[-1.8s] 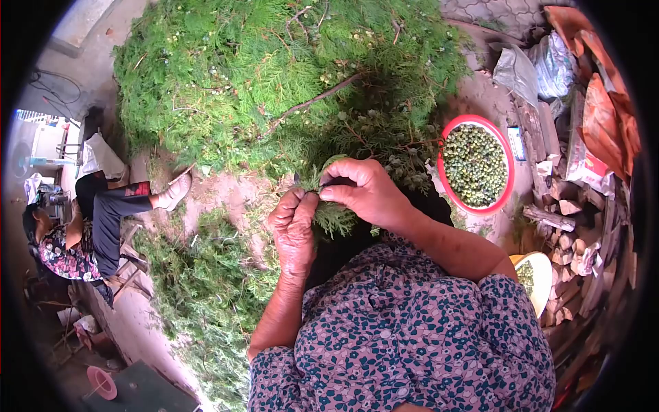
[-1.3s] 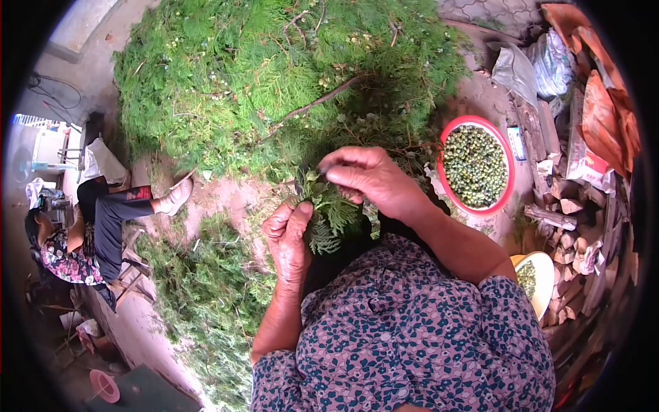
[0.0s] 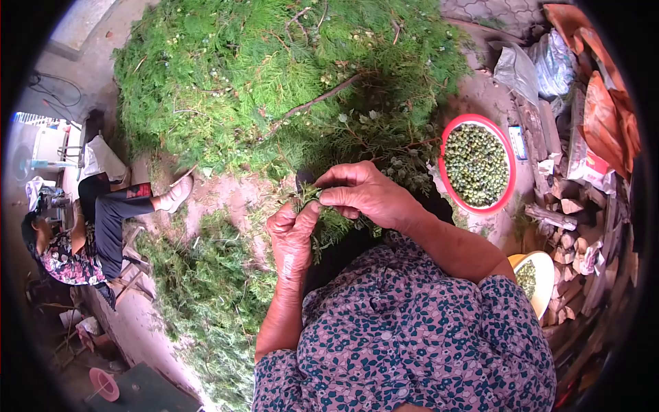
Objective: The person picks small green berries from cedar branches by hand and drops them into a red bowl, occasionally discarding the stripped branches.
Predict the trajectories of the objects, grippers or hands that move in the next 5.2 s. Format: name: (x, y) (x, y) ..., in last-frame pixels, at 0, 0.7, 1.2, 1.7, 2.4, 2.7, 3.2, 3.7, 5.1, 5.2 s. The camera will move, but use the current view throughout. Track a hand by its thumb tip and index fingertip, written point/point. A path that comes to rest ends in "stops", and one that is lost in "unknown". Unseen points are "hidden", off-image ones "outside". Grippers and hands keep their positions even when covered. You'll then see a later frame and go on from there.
cedar branch with green berries: (357, 170) (356, 168) (351, 167) (353, 169) (363, 159) (364, 154) (363, 165) (358, 175) (365, 167) (366, 167)
left hand: (319, 204)/(317, 202) (322, 208)/(322, 202) (280, 198)/(286, 191) (263, 202)/(284, 213) (342, 189)/(334, 201) (345, 194)/(339, 201) (318, 193)/(316, 177) (327, 235)/(314, 236) (354, 144)/(353, 146) (354, 144)/(353, 150)
right hand: (323, 194)/(316, 193) (320, 189)/(317, 195) (358, 161)/(347, 159) (360, 209)/(350, 201) (355, 195)/(353, 182) (350, 189)/(354, 173) (471, 135)/(468, 126) (516, 161)/(518, 153) (356, 142)/(359, 124) (358, 142)/(361, 129)

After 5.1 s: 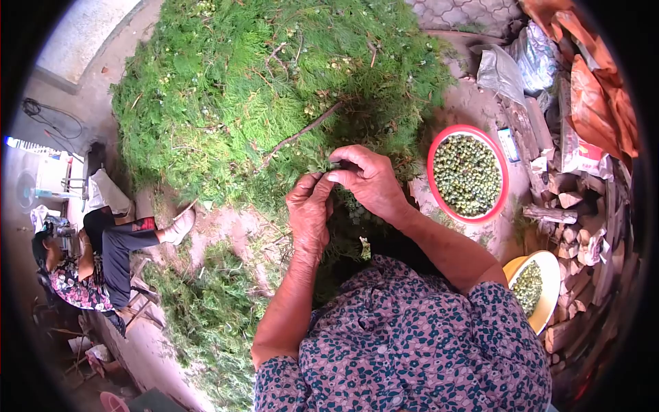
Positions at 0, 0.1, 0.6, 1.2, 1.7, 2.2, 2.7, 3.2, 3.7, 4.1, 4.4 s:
left hand: (330, 176)/(330, 178) (331, 176)/(330, 182) (335, 179)/(325, 196) (337, 187)/(335, 188) (330, 185)/(329, 186) (334, 186)/(335, 185) (345, 190)/(344, 185) (312, 181)/(309, 175) (246, 199)/(239, 197) (243, 202)/(225, 195) (310, 196)/(316, 173)
right hand: (332, 174)/(333, 157) (334, 174)/(336, 162) (344, 167)/(338, 157) (347, 169)/(340, 167) (339, 177)/(338, 168) (352, 165)/(343, 160) (345, 176)/(344, 180) (461, 144)/(459, 136) (490, 168)/(491, 161) (427, 143)/(421, 136) (356, 188)/(351, 181)

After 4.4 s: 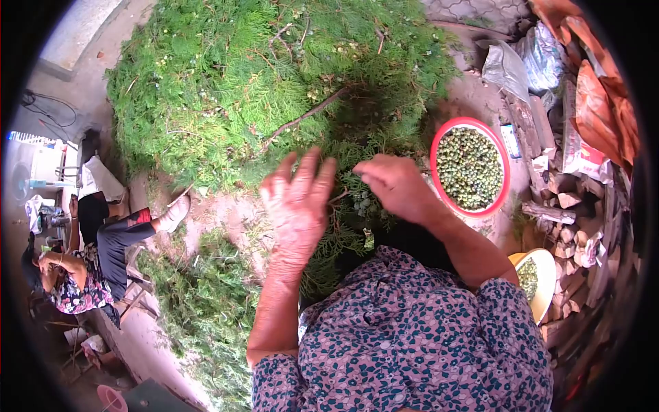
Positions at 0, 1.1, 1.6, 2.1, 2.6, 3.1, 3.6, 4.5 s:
cedar branch with green berries: (348, 196) (343, 195) (367, 180) (375, 175) (386, 176) (389, 174) (394, 171) (396, 174)
left hand: (317, 185)/(325, 160) (301, 212)/(299, 202) (348, 165)/(350, 154) (378, 168)/(376, 156) (385, 168)/(387, 161) (393, 167)/(392, 164) stops
right hand: (366, 178)/(360, 169) (360, 159)/(364, 155) (383, 153)/(386, 151) (388, 156)/(392, 148) (415, 157)/(411, 152) (449, 152)/(440, 147) (406, 170)/(417, 154) (415, 165)/(409, 158)

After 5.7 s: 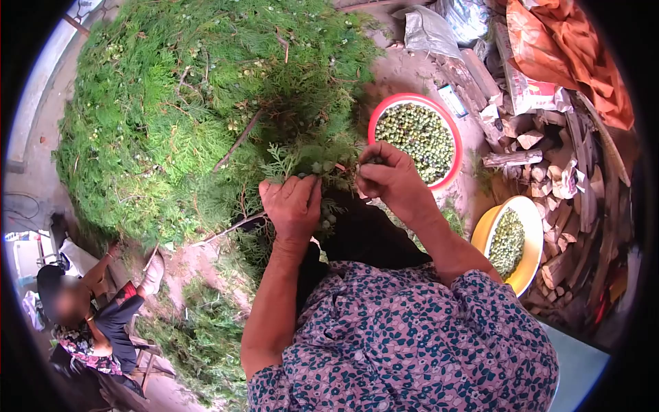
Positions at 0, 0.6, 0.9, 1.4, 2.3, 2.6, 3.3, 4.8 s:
cedar branch with green berries: (309, 185) (310, 187) (308, 187) (311, 189) (308, 192) (310, 192) (301, 199) (304, 199)
left hand: (315, 182)/(311, 180) (317, 184)/(317, 179) (319, 185)/(319, 180) (319, 186)/(320, 182) (295, 193)/(294, 187) (302, 195)/(296, 189) (295, 197)/(292, 191) (303, 195)/(297, 186)
right hand: (363, 166)/(363, 161) (339, 170)/(342, 167) (346, 165)/(347, 165) (325, 179)/(329, 166) (433, 147)/(448, 142) (402, 129)/(398, 123) (297, 180)/(289, 168) (314, 196)/(310, 173)

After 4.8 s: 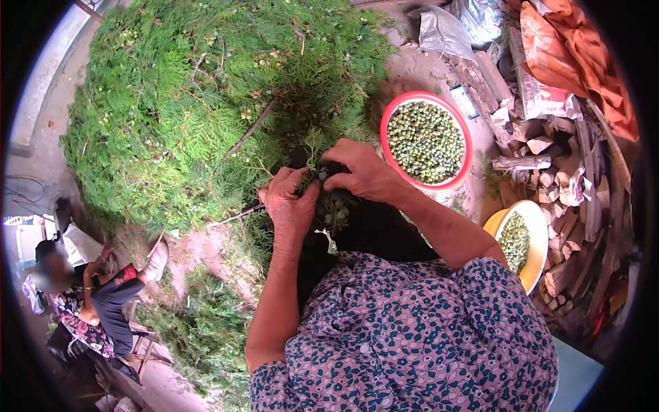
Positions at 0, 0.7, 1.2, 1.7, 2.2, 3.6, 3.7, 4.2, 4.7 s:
cedar branch with green berries: (317, 187) (321, 181) (314, 184) (313, 188) (308, 187) (310, 191) (307, 194) (320, 199) (331, 199)
left hand: (316, 184)/(310, 174) (312, 186)/(307, 170) (298, 194)/(297, 178) (298, 200)/(298, 190) (291, 206)/(288, 204) (297, 221)/(295, 209) (290, 223)/(288, 213) (298, 227)/(298, 213) (312, 233)/(309, 220)
right hand: (328, 185)/(324, 162) (358, 151)/(356, 150) (437, 137)/(435, 126) (342, 188)/(332, 177) (361, 160)/(358, 159) (365, 140)/(359, 141) (395, 125)/(390, 124) (455, 125)/(456, 116) (379, 124)/(377, 122)

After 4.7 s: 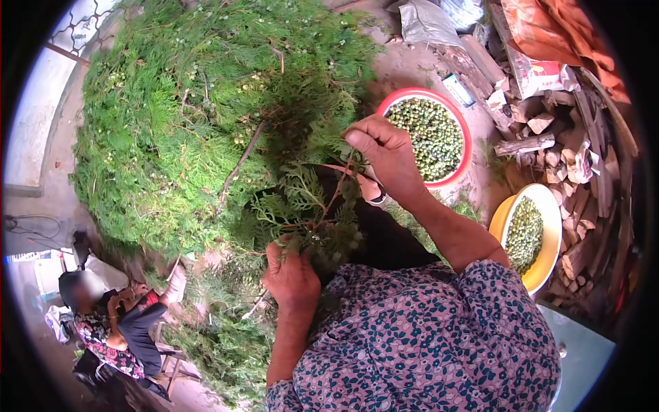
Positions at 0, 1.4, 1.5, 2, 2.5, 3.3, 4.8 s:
cedar branch with green berries: (312, 219) (301, 224) (297, 221) (266, 220) (264, 230) (252, 218) (288, 216)
left hand: (301, 251)/(296, 240) (291, 251)/(285, 240) (287, 250)/(282, 239) (244, 251)/(236, 240) (235, 260)/(228, 245) (227, 242)/(243, 226) (272, 243)/(288, 229)
right hand: (349, 140)/(348, 138) (318, 183)/(315, 173) (321, 175)/(312, 167) (340, 166)/(333, 162) (259, 218)/(251, 210) (319, 142)/(309, 154) (313, 122)/(305, 129)

